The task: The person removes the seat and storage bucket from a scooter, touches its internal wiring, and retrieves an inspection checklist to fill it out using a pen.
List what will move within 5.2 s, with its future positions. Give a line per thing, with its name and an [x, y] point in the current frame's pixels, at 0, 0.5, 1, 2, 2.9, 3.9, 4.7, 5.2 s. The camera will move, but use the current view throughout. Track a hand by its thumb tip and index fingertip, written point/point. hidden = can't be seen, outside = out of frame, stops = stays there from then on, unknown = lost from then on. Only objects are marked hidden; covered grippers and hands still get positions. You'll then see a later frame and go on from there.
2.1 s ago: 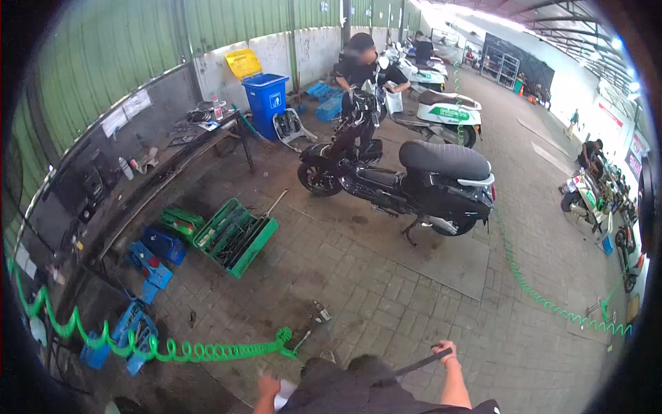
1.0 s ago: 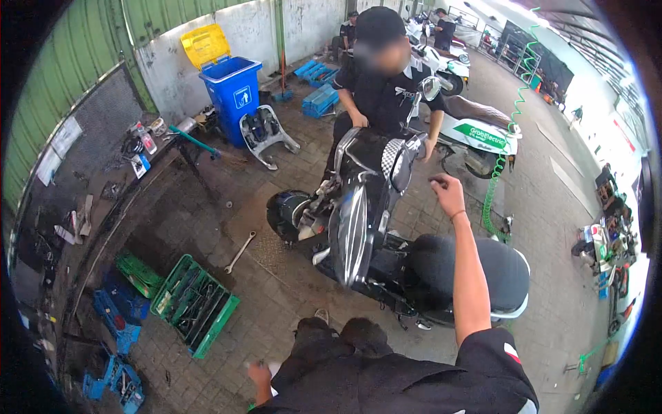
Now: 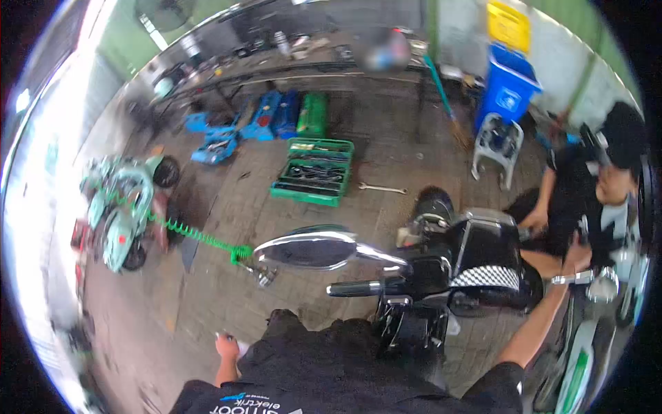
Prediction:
white and blue paper checklist: [241, 350] [233, 327] [168, 292] [128, 303] [93, 288] [81, 255] [79, 245] [77, 245]
black pen: hidden [222, 315] [161, 292] [121, 278] [94, 281] [82, 248] [77, 234] [73, 234]
left hand: [233, 338]/[230, 336] [223, 317]/[223, 315] [166, 296]/[164, 291] [130, 304]/[129, 302] [95, 297]/[95, 301] [79, 256]/[81, 253] [77, 247]/[79, 244] [75, 247]/[77, 244]
right hand: [578, 229]/[581, 240] [540, 274]/[563, 265] [252, 343]/[303, 379] [120, 281]/[123, 284] [93, 283]/[93, 282] [81, 252]/[83, 252] [73, 226]/[76, 229] [72, 234]/[74, 234]

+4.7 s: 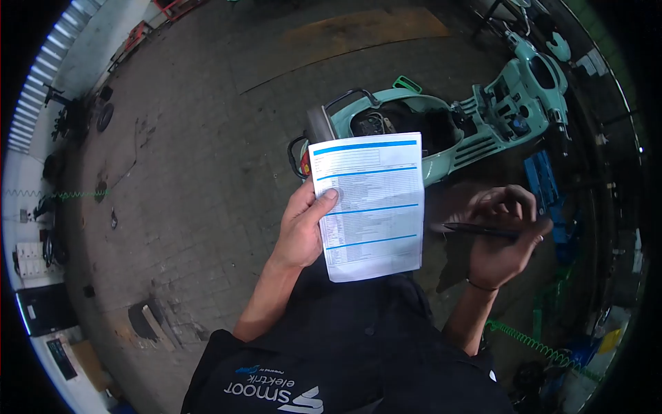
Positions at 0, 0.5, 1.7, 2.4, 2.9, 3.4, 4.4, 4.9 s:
white and blue paper checklist: [369, 207] [376, 215] [376, 221] [382, 224] stops
black pen: [486, 231] [492, 212] [449, 247] [459, 251] [454, 249] [454, 254] stops
left hand: [332, 192]/[348, 170] [333, 201]/[351, 176] [355, 236]/[371, 194] [362, 241]/[378, 198] [361, 241]/[376, 200] [360, 241]/[378, 198] [358, 244]/[368, 198] [358, 243]/[373, 198]
right hand: [553, 218]/[500, 182] [494, 222]/[477, 201] [419, 226]/[430, 211] [424, 225]/[436, 214] [421, 221]/[433, 212] [421, 229]/[430, 217] [423, 236]/[431, 223] [422, 232]/[433, 222]

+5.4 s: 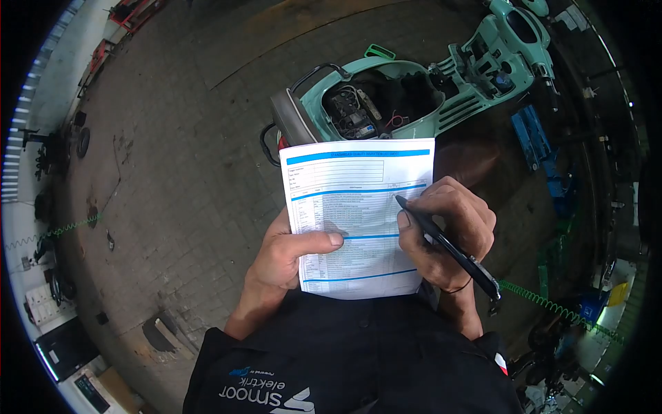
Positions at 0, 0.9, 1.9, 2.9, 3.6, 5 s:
black pen: [448, 247] [442, 253] [440, 250] [445, 248] [448, 247] [451, 263]
right hand: [407, 219]/[417, 210] [402, 225]/[410, 219] [397, 226]/[409, 215] [401, 222]/[409, 211] [403, 226]/[412, 212] [409, 241]/[417, 229]

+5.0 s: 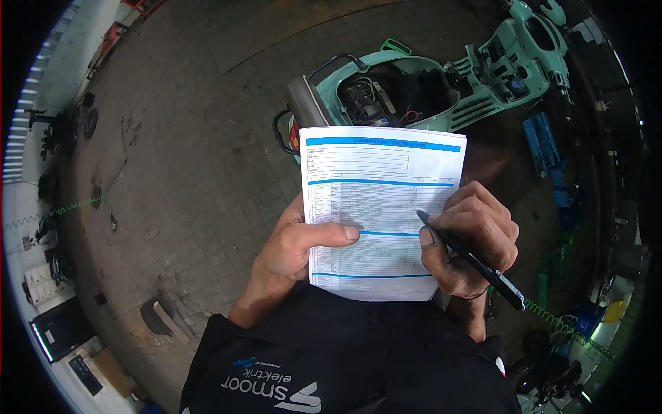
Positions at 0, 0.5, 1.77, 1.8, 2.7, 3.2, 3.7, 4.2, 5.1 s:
white and blue paper checklist: [379, 215] [380, 221] [389, 201] [389, 201] [386, 214] [384, 215] [384, 203] [382, 202] [381, 198]
black pen: [471, 259] [470, 267] [485, 252] [485, 253] [480, 259] [478, 257] [478, 256] [471, 258] [471, 257]
left hand: [351, 236]/[358, 174] [352, 242]/[360, 179] [373, 248]/[376, 182] [375, 247]/[378, 182] [365, 243]/[377, 185] [364, 244]/[378, 185] [364, 239]/[374, 179] [363, 239]/[369, 177] [365, 238]/[375, 179]
right hand: [429, 234]/[440, 222] [427, 242]/[437, 231] [442, 226]/[455, 213] [442, 225]/[455, 212] [434, 232]/[447, 222] [431, 230]/[442, 220] [432, 233]/[443, 220] [428, 231]/[438, 222] [426, 232]/[437, 220]

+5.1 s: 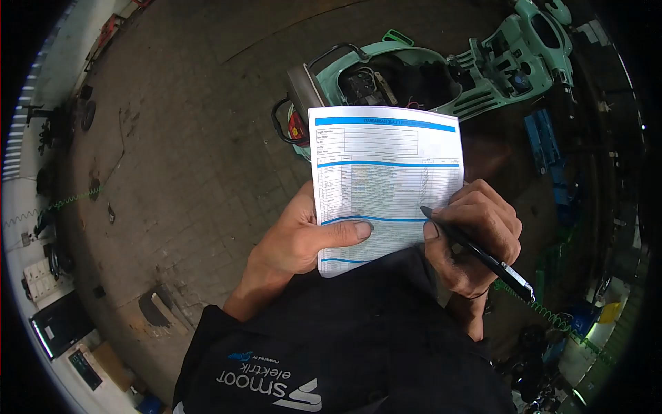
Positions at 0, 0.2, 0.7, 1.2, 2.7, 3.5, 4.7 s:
black pen: [477, 254] [482, 250] [485, 247] [483, 241] [488, 242] [487, 248] [484, 257]
left hand: [368, 232]/[379, 170] [368, 229]/[381, 170] [369, 224]/[380, 165] [371, 219]/[381, 159] [372, 217]/[382, 157] [373, 224]/[381, 163] unknown

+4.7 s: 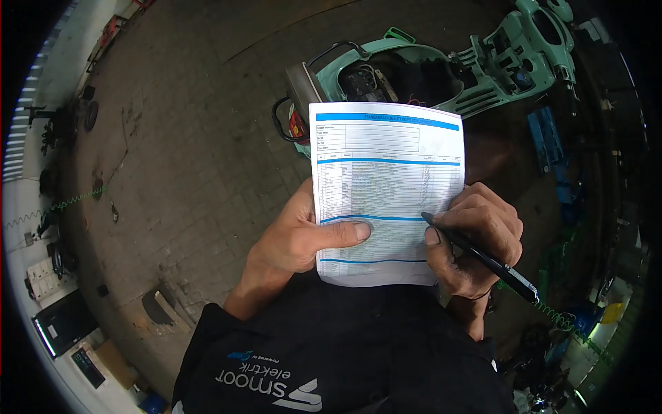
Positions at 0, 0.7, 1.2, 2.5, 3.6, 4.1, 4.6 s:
white and blue paper checklist: hidden [385, 199] [388, 197] [387, 194] [278, 187] [265, 180] [252, 186]
black pen: [480, 257] [482, 262] [479, 264] [517, 269] [401, 219] [382, 217] [356, 233]
right hand: [434, 234]/[443, 222] [435, 239]/[447, 229] [431, 239]/[443, 228] [483, 214]/[492, 189] [341, 174]/[373, 135] [327, 172]/[358, 136] [307, 184]/[339, 147]

